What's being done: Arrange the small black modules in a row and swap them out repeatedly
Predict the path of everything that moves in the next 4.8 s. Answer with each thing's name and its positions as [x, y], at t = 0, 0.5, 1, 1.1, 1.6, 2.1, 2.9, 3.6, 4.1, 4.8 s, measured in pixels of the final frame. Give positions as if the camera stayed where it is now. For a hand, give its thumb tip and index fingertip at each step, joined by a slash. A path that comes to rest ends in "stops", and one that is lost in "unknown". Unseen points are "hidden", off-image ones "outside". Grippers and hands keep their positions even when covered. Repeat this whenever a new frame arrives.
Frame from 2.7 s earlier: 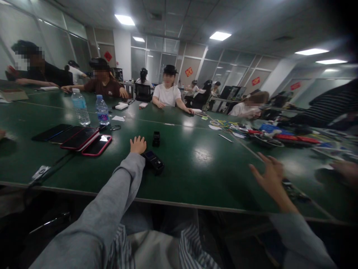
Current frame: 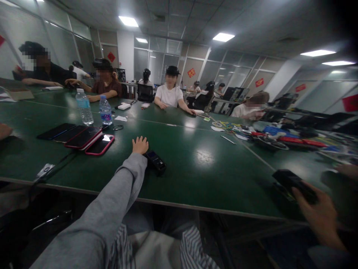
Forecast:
black module shell: hidden hidden [253, 172] [227, 162] [151, 142] [149, 142] [146, 140] [149, 141] [152, 142] [152, 139]
black module shell: [156, 161] [156, 161] [156, 161] [156, 161] [156, 161] [156, 161] [160, 159] [165, 144] [162, 145] [162, 144]

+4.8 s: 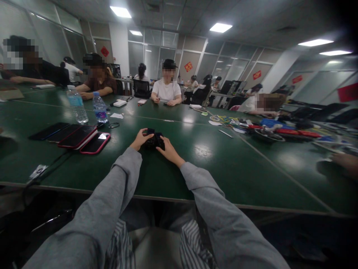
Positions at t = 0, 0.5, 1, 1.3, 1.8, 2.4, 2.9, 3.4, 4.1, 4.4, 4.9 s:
black module shell: [149, 136] [150, 133] [154, 129] [155, 129] [157, 129] [147, 135] [145, 136] [147, 135] [148, 135] [150, 136] [154, 131]
black module shell: [159, 140] [161, 139] [160, 138] [160, 138] [160, 138] [161, 139] [160, 139] [161, 138] [164, 134] [164, 134] [177, 134]
left hand: [154, 134]/[148, 129] [154, 133]/[148, 124] [156, 132]/[152, 121] [157, 135]/[155, 123] [155, 136]/[154, 126] [150, 135]/[146, 132] [148, 134]/[145, 135] unknown
right hand: [157, 148]/[160, 136] [160, 141]/[164, 133] [155, 136]/[159, 130] [157, 136]/[162, 131] [159, 136]/[163, 131] [161, 138]/[164, 131] [164, 138]/[166, 134] [163, 139]/[165, 134] [162, 140]/[165, 132] [163, 142]/[165, 132] [174, 140]/[177, 132]

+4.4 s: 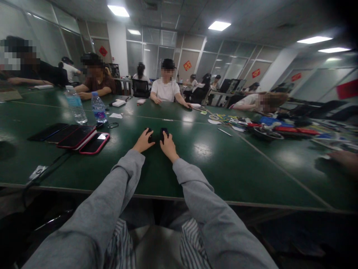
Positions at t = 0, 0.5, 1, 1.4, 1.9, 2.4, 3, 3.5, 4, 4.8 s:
black module shell: [149, 136] [153, 131] [153, 128] [140, 122] [140, 131] stops
black module shell: [163, 134] [176, 133] [173, 133] [173, 133] [173, 133] [173, 132] [166, 124] [163, 132] stops
left hand: [155, 143]/[153, 131] [157, 139]/[157, 129] [157, 136]/[157, 126] [144, 132]/[144, 122] [141, 133]/[140, 126] [132, 137]/[131, 135] stops
right hand: [162, 141]/[164, 132] [173, 139]/[176, 131] [171, 139]/[174, 130] [171, 139]/[174, 130] [171, 139]/[174, 130] [171, 139]/[174, 130] [163, 133]/[167, 124] [159, 138]/[164, 129] [147, 142]/[150, 133] [160, 135]/[164, 125]

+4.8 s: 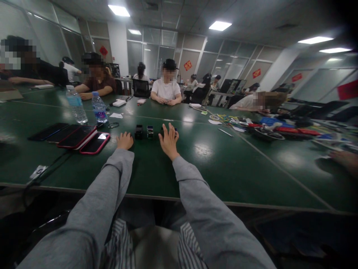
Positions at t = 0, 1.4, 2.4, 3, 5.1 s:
green and silver module: [175, 133] [174, 134] [174, 133] [174, 132] [263, 170]
right hand: [161, 135]/[164, 126] [150, 143]/[150, 133] [171, 139]/[173, 134] [176, 139]/[179, 133] [238, 151]/[244, 140]

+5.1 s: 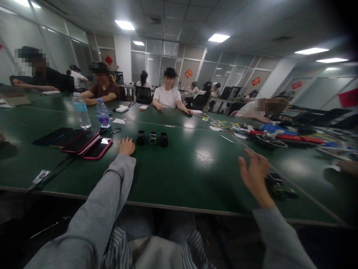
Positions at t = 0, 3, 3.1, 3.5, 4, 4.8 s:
black module shell: [164, 139] hidden [266, 178] [227, 165] [143, 155] [143, 155]
green and silver module: [153, 137] [153, 137] [153, 137] [153, 137] [153, 137] [164, 142]

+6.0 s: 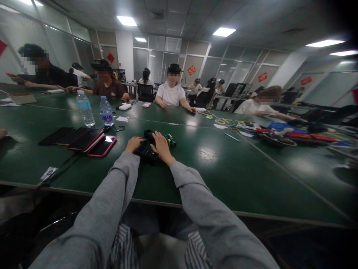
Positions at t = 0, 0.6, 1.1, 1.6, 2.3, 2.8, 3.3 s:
black module shell: [150, 137] [154, 142] [154, 143] [158, 142] [160, 147] [289, 187] [293, 188]
right hand: [154, 144]/[154, 134] [160, 139]/[158, 136] [158, 140]/[158, 139] [165, 137]/[163, 138] [160, 151]/[164, 142] [277, 187]/[283, 178] [239, 151]/[244, 147]

